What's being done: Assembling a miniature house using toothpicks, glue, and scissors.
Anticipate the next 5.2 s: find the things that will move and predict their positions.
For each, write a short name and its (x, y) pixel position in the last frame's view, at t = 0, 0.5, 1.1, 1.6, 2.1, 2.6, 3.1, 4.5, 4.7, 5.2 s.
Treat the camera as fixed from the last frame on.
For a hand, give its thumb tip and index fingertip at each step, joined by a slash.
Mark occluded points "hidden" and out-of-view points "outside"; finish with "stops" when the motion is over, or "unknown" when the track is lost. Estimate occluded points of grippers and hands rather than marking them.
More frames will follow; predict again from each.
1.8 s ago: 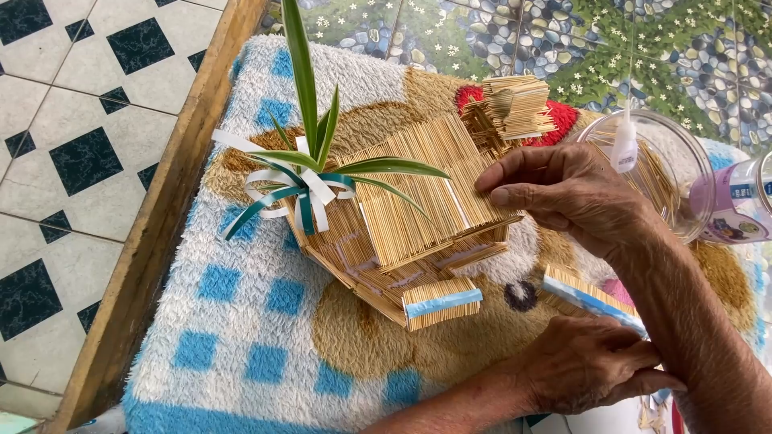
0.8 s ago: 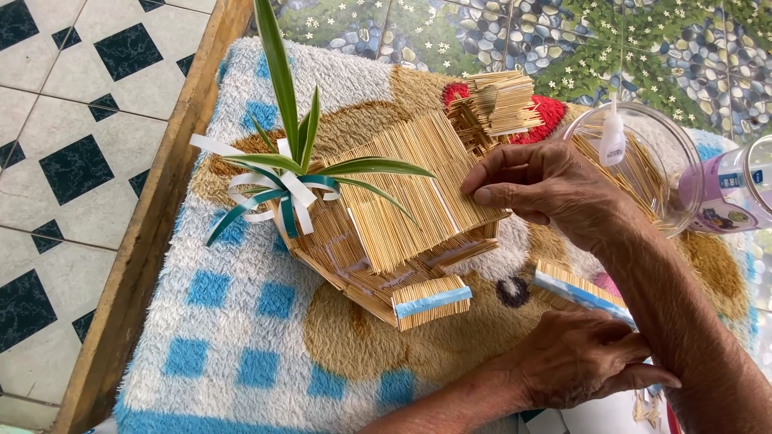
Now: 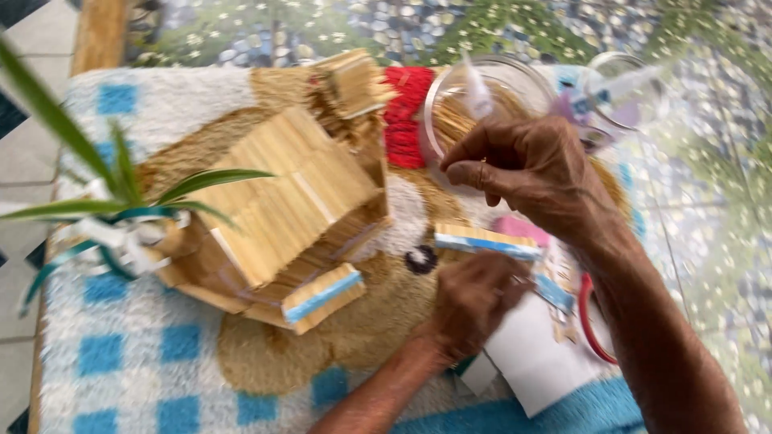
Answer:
long toothpick roof piece with blue paper: (486, 242) (515, 237) (527, 233) (520, 260) (489, 246) (502, 246) (505, 248) (481, 274) (387, 236) (450, 251)
red-handled scissors: (591, 316) (591, 316) (591, 316) (591, 316) (591, 316) (591, 316) (591, 316) (591, 316) (591, 316) (563, 261)
left hand: (535, 280)/(527, 285) (489, 226)/(498, 201) (503, 243)/(511, 220) (526, 245)/(525, 236) (491, 236)/(483, 241) (515, 250)/(514, 222) (513, 241)/(499, 211) (477, 246)/(479, 231) (389, 214)/(388, 181) (463, 228)/(466, 203)
right hand: (449, 171)/(448, 174) (531, 262)/(536, 230) (570, 270)/(560, 233) (569, 278)/(525, 257) (529, 284)/(524, 247) (527, 258)/(529, 257) (525, 256)/(530, 265) (632, 274)/(639, 259) (672, 190)/(667, 183) (630, 324)/(645, 298)

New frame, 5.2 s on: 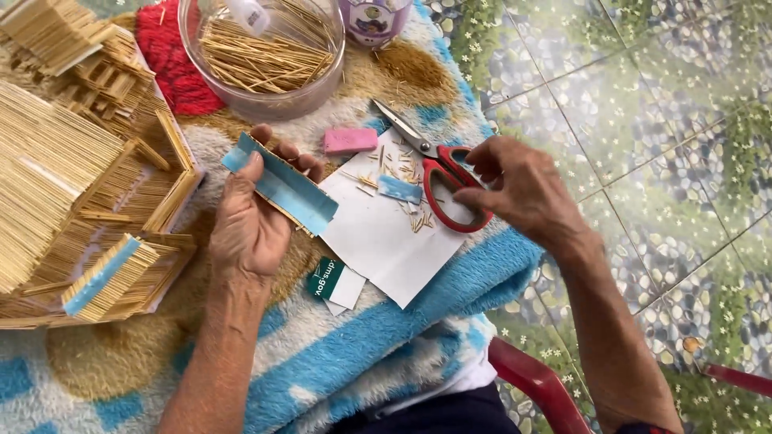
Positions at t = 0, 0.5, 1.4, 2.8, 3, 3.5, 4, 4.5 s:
long toothpick roof piece with blue paper: (281, 184) (331, 195) (301, 197) (297, 191) (296, 193) (298, 198) (297, 201) (291, 196)
red-handled scissors: (439, 166) (473, 218) (373, 232) (365, 229) (366, 231) (373, 238) (390, 254) (408, 274)
left hand: (257, 154)/(264, 130) (265, 164)/(319, 141) (239, 174)/(295, 129) (243, 170)/(303, 143) (244, 170)/(302, 150) (249, 173)/(300, 157) (245, 172)/(297, 158) (240, 174)/(291, 151)
right hand: (459, 198)/(469, 170) (476, 263)/(468, 237) (357, 258)/(354, 245) (329, 259)/(336, 243) (329, 255)/(336, 246) (335, 269)/(346, 256) (357, 286)/(365, 273) (378, 304)/(385, 290)

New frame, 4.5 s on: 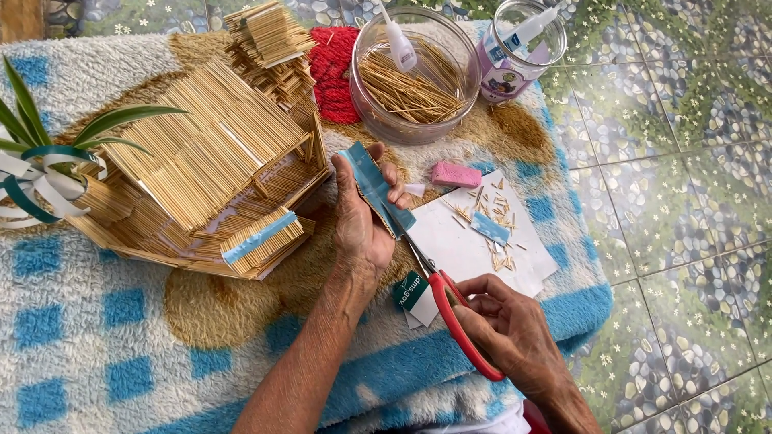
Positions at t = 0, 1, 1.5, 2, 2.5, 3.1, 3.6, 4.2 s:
long toothpick roof piece with blue paper: (375, 189) (389, 190) (385, 184) (385, 189) (384, 191) (379, 189) (381, 184) (393, 185)
red-handled scissors: (439, 287) (449, 269) (409, 231) (414, 246) (429, 272) (439, 293) (512, 306) (529, 223)
left hand: (336, 159)/(383, 148) (347, 155)/(399, 148) (349, 154)/(399, 150) (345, 155)/(395, 148) (346, 155)/(394, 153) (338, 154)/(387, 148) (344, 150)/(392, 144) (351, 147)/(406, 138)
right hand: (452, 308)/(449, 296) (466, 300)/(463, 281) (416, 244)/(408, 218) (429, 268)/(424, 227) (440, 289)/(428, 263) (454, 309)/(440, 279) (534, 334)/(532, 284) (539, 251)/(550, 220)

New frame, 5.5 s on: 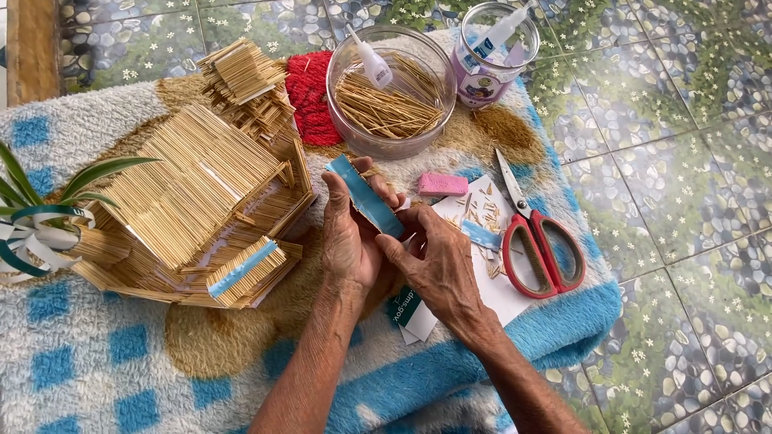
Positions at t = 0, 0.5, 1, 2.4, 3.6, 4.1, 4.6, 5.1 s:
long toothpick roof piece with blue paper: (365, 199) (366, 198) (393, 194) (418, 182) (411, 192) (412, 193) (417, 195) (417, 189)
left hand: (324, 172)/(369, 160) (322, 173)/(369, 158) (351, 171)/(393, 148) (385, 197)/(370, 164) (386, 178)/(385, 176) (393, 174)/(392, 178) (387, 167)/(395, 169) (386, 176)/(383, 174)
right hand: (378, 233)/(395, 217) (378, 233)/(395, 219) (425, 220)/(409, 228) (413, 203)/(435, 161) (398, 209)/(417, 176) (405, 206)/(420, 179) (413, 200)/(427, 174) (405, 208)/(429, 169)

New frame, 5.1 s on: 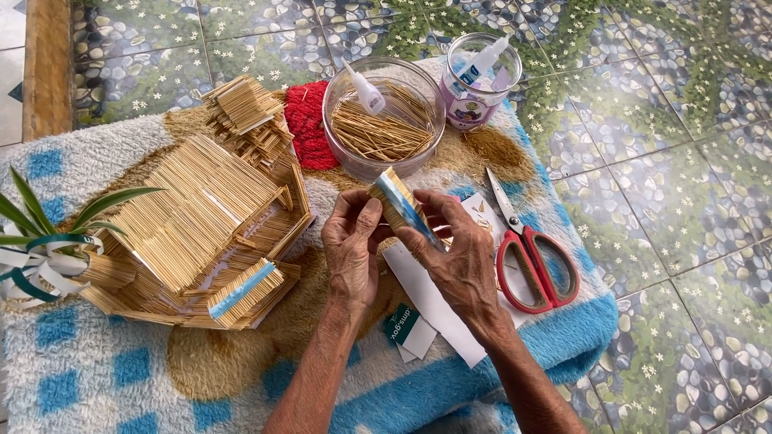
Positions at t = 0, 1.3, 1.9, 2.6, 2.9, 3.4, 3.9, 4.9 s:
long toothpick roof piece with blue paper: (407, 212) (411, 209) (417, 209) (415, 207) (418, 208) (417, 204) (422, 202) (424, 206)
left hand: (377, 200)/(375, 198) (393, 207)/(391, 177) (399, 211)/(395, 179) (395, 208)/(393, 182) (401, 207)/(396, 180) (392, 206)/(389, 174) (373, 196)/(379, 170) (385, 202)/(384, 198)
right hand: (394, 231)/(417, 193) (409, 236)/(421, 195) (422, 231)/(430, 193) (435, 230)/(441, 193) (433, 224)/(439, 193) (422, 226)/(431, 188) (431, 221)/(434, 190) (431, 223)/(437, 191)

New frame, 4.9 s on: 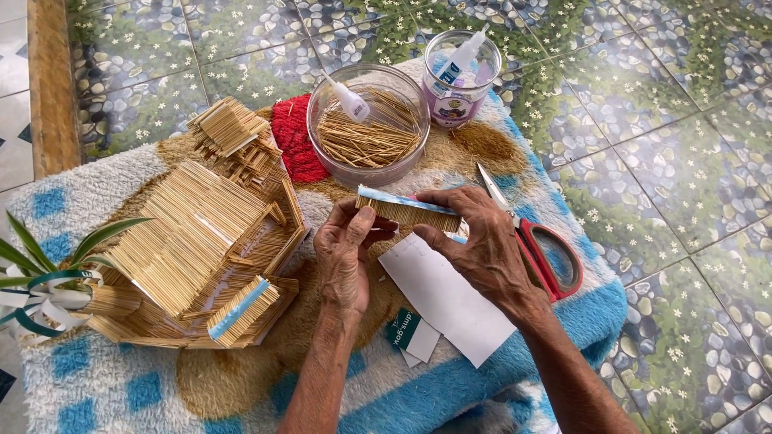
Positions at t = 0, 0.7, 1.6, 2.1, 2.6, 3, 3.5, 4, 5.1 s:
long toothpick roof piece with blue paper: (409, 210) (404, 215) (376, 209) (386, 218) (384, 215) (395, 209) (434, 201) (418, 244) (399, 232)
left hand: (370, 209)/(370, 205) (366, 209)/(364, 212) (369, 211)/(372, 219) (354, 209)/(352, 214) (346, 210)/(345, 213) (355, 207)/(353, 205) (343, 214)/(399, 198) (399, 222)/(406, 221) (379, 221)/(391, 198)
right hand: (417, 226)/(420, 193) (401, 234)/(407, 199) (375, 219)/(379, 203) (399, 234)/(408, 198) (418, 224)/(414, 199) (440, 213)/(433, 184) (476, 189)/(475, 152) (419, 209)/(410, 175) (503, 1)/(503, 2)

